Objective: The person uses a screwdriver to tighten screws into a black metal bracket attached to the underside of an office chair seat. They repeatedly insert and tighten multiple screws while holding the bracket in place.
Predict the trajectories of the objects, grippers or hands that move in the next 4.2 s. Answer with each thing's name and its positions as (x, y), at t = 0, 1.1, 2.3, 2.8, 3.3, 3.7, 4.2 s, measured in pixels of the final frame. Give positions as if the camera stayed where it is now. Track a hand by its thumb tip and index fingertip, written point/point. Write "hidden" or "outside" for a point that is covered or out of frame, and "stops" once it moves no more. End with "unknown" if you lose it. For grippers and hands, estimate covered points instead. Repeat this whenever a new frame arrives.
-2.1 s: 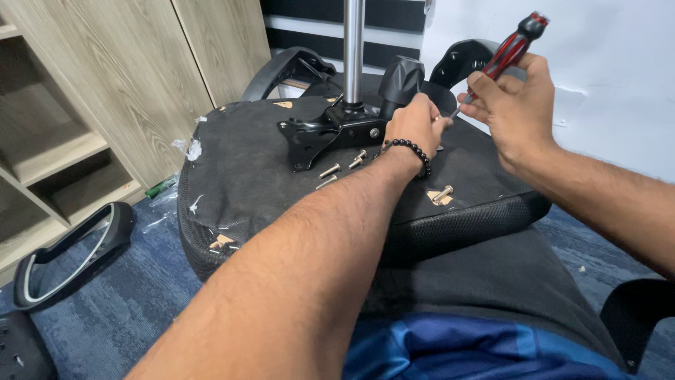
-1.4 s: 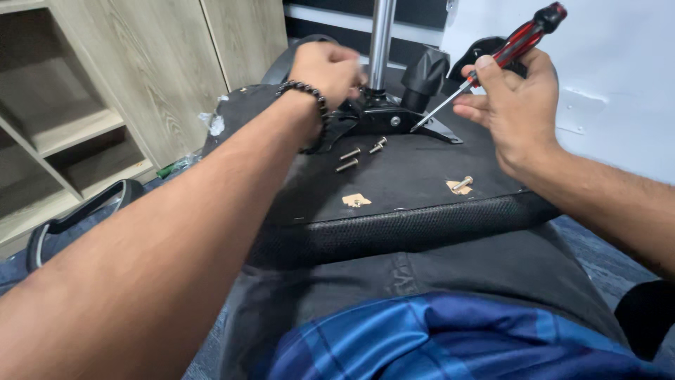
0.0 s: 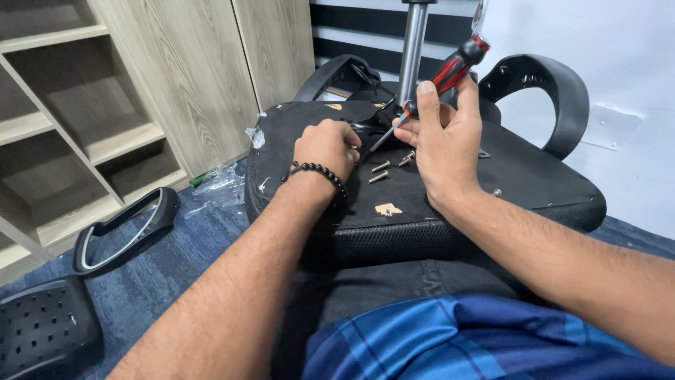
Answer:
red and black screwdriver: (424, 97) (426, 93) (387, 73) (382, 77) (373, 75) (377, 74) (387, 77)
right hand: (427, 86)/(438, 73) (423, 87)/(431, 76) (366, 89)/(361, 89) (364, 105)/(352, 106) (363, 117)/(353, 116) stops

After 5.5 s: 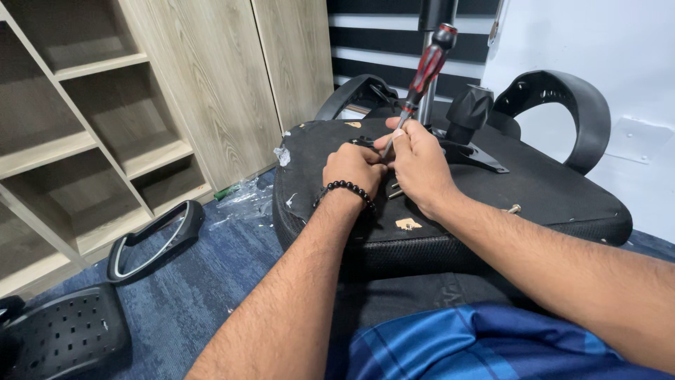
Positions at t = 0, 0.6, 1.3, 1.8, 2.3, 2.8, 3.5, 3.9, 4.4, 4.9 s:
red and black screwdriver: (415, 95) (410, 99) (407, 100) (413, 100) (416, 100) (418, 99) (410, 97) (401, 98) (390, 94) (391, 94)
right hand: (398, 132)/(386, 126) (382, 137)/(379, 146) (377, 134)/(379, 143) (383, 131)/(376, 144) (386, 135)/(382, 132) (388, 137)/(382, 134) (383, 136)/(378, 134) (379, 140)/(395, 127) (376, 140)/(377, 138) (378, 130)/(376, 142)

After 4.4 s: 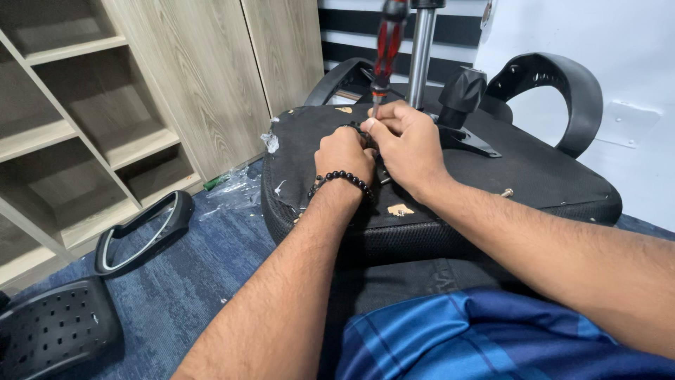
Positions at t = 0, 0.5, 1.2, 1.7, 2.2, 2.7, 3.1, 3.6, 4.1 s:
red and black screwdriver: (382, 76) (383, 76) (399, 76) (386, 76) (398, 77) (398, 77) (404, 78) (404, 78) (418, 77)
left hand: (371, 151)/(364, 148) (370, 149)/(360, 146) (371, 150)/(365, 147) (373, 150)/(360, 147) (383, 158)/(366, 150) (371, 154)/(366, 143) stops
right hand: (368, 125)/(369, 122) (370, 114)/(368, 127) (380, 110)/(376, 119) (369, 112)/(368, 123) (379, 114)/(371, 110) (380, 114)/(371, 108) (383, 113)/(373, 114) (380, 114)/(373, 114) (388, 110)/(384, 116)

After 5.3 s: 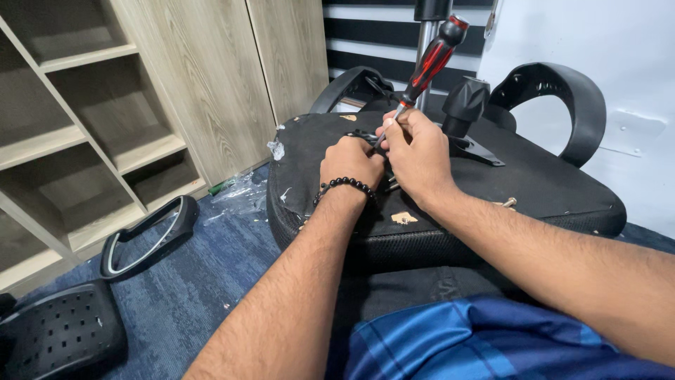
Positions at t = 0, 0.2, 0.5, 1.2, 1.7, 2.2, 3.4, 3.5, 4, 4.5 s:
red and black screwdriver: (416, 89) (417, 86) (420, 85) (423, 86) (424, 86) (424, 87) (435, 88) stops
left hand: (377, 156)/(374, 157) (377, 158)/(373, 156) (382, 158)/(364, 157) (387, 174)/(370, 164) (368, 156)/(370, 148) (372, 156)/(369, 151) (363, 161)/(359, 146) (361, 156)/(360, 139) (369, 157)/(372, 152) (371, 161)/(370, 157)
right hand: (388, 121)/(383, 121) (388, 120)/(385, 122) (391, 119)/(386, 120) (392, 117)/(388, 119) (393, 118)/(388, 122) (394, 117)/(389, 121) (403, 116)/(399, 118) (403, 116)/(399, 118) stops

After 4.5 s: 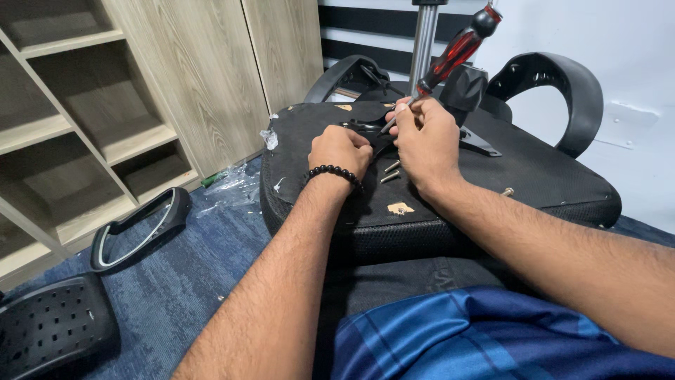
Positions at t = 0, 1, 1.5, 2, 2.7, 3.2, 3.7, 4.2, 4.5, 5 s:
red and black screwdriver: (433, 76) (435, 71) (432, 74) (432, 74) (434, 71) (432, 71) (454, 73) (464, 75) (461, 74) (436, 74)
left hand: (367, 150)/(366, 146) (371, 149)/(364, 148) (382, 147)/(356, 151) (372, 145)/(371, 142) (388, 153)/(364, 150) (378, 152)/(371, 147) (388, 155)/(380, 146) (362, 134)/(358, 122) (361, 143)/(360, 135) (368, 149)/(368, 142)
right hand: (400, 105)/(395, 111) (397, 103)/(392, 113) (395, 104)/(391, 113) (395, 106)/(392, 113) (399, 103)/(395, 108) (397, 103)/(392, 109) (414, 99)/(409, 106) (423, 99)/(419, 104) (421, 99)/(417, 104) (401, 100)/(394, 107)

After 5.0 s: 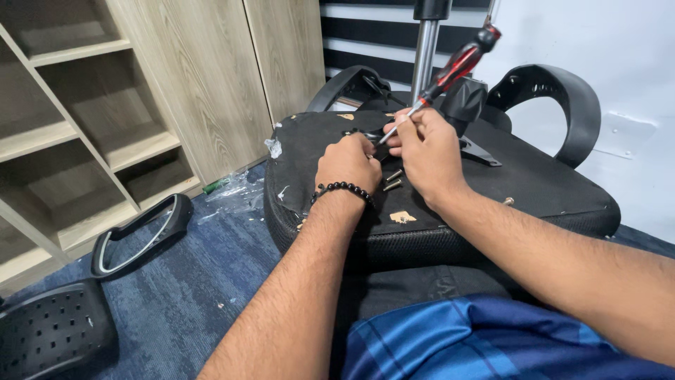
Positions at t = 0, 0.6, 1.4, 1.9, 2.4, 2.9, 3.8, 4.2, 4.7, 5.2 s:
red and black screwdriver: (436, 89) (409, 92) (402, 88) (398, 82) (378, 85) (394, 85) (412, 85) (405, 84) (404, 83) (410, 88)
left hand: (368, 160)/(369, 153) (366, 155)/(364, 150) (372, 155)/(372, 152) (375, 157)/(368, 152) (374, 149)/(365, 150) (378, 148)/(367, 156) (376, 157)/(370, 155) (379, 160)/(368, 156) (380, 156)/(366, 158) (372, 154)/(369, 148)
right hand: (401, 113)/(394, 119) (382, 124)/(375, 125) (382, 125)/(375, 127) (379, 122)/(374, 128) (370, 130)/(368, 131) (382, 129)/(374, 125) (386, 129)/(383, 122) (383, 131)/(381, 127) stops

